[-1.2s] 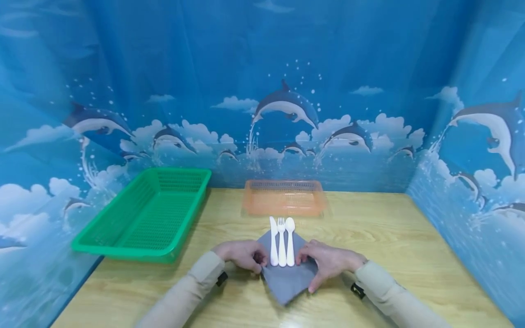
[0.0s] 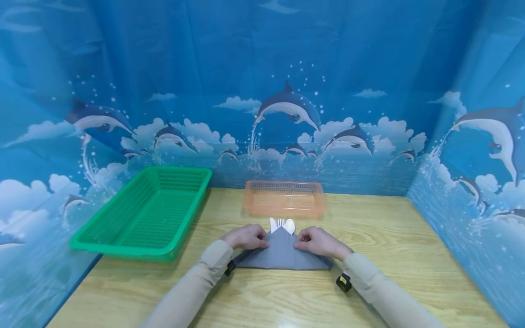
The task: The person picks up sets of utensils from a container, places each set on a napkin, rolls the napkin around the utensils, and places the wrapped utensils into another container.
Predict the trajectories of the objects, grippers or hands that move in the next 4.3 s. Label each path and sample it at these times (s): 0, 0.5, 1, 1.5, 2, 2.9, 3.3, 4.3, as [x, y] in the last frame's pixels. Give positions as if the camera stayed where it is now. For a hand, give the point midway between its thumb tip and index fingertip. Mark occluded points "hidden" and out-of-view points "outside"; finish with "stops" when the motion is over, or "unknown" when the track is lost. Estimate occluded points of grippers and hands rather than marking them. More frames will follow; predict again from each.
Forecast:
left hand: [264, 246] [265, 246] [264, 245] [266, 246] [284, 248] [288, 256] [288, 257] unknown

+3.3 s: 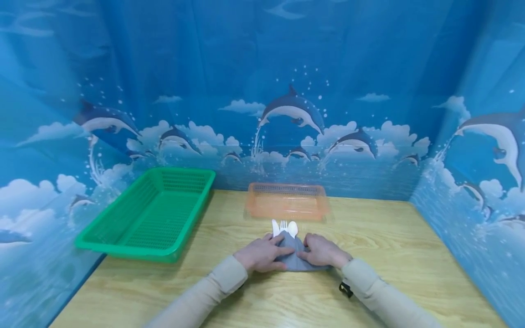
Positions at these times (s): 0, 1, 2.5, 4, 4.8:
right hand: [301, 252] [302, 255] [284, 249] [275, 243] [273, 243]

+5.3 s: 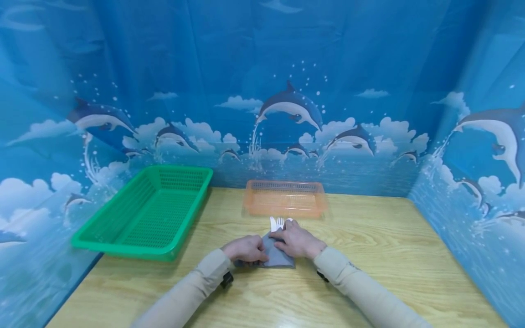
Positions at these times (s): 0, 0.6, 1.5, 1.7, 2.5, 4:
right hand: [271, 240] [272, 240] [271, 239] [271, 240] [270, 241] [269, 256]

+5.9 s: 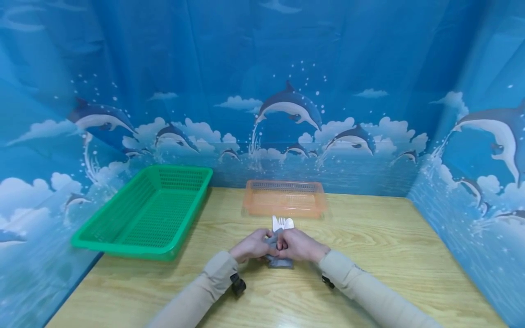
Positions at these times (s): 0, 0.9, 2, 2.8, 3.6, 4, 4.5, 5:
gray cloth napkin: [278, 251] [285, 251] [281, 248] [281, 247] [280, 228] stops
white plastic knife, fork and spoon set: [282, 223] [281, 223] [281, 225] [278, 220] [281, 201] [282, 203] [281, 202] [278, 200]
left hand: [277, 250] [278, 242] [275, 245] [281, 248] [283, 226] stops
right hand: [276, 253] [281, 244] [289, 263] [290, 263] [290, 245] stops

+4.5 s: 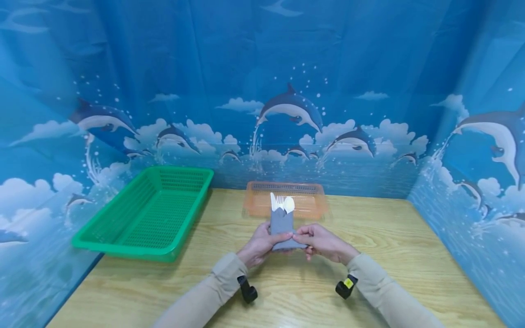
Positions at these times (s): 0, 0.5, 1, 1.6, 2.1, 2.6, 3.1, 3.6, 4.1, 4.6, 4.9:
gray cloth napkin: [282, 228] [280, 227] [280, 226] [283, 220] [283, 219] [285, 219] stops
white plastic knife, fork and spoon set: [282, 203] [279, 201] [278, 199] [277, 192] [277, 194] [278, 192] [283, 195] [291, 195] [288, 192] [285, 190] [284, 190]
left hand: [288, 229] [287, 226] [287, 227] [289, 217] [290, 216] [290, 214] [291, 218] [295, 223] stops
right hand: [292, 241] [292, 243] [292, 242] [299, 228] [298, 226] [298, 226] [290, 231] [291, 235] [292, 232] [294, 228] [294, 227]

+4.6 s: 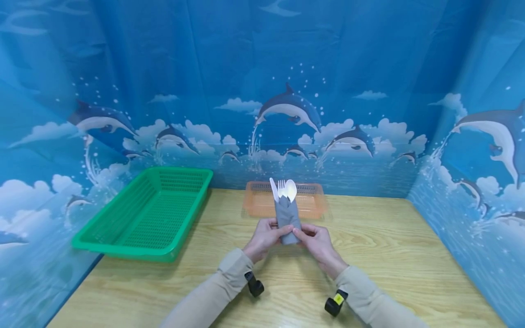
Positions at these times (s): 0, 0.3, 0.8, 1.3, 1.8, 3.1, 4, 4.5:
right hand: [293, 228] [293, 227] [296, 215] [297, 210] [300, 206] [302, 209] [300, 212] [302, 215]

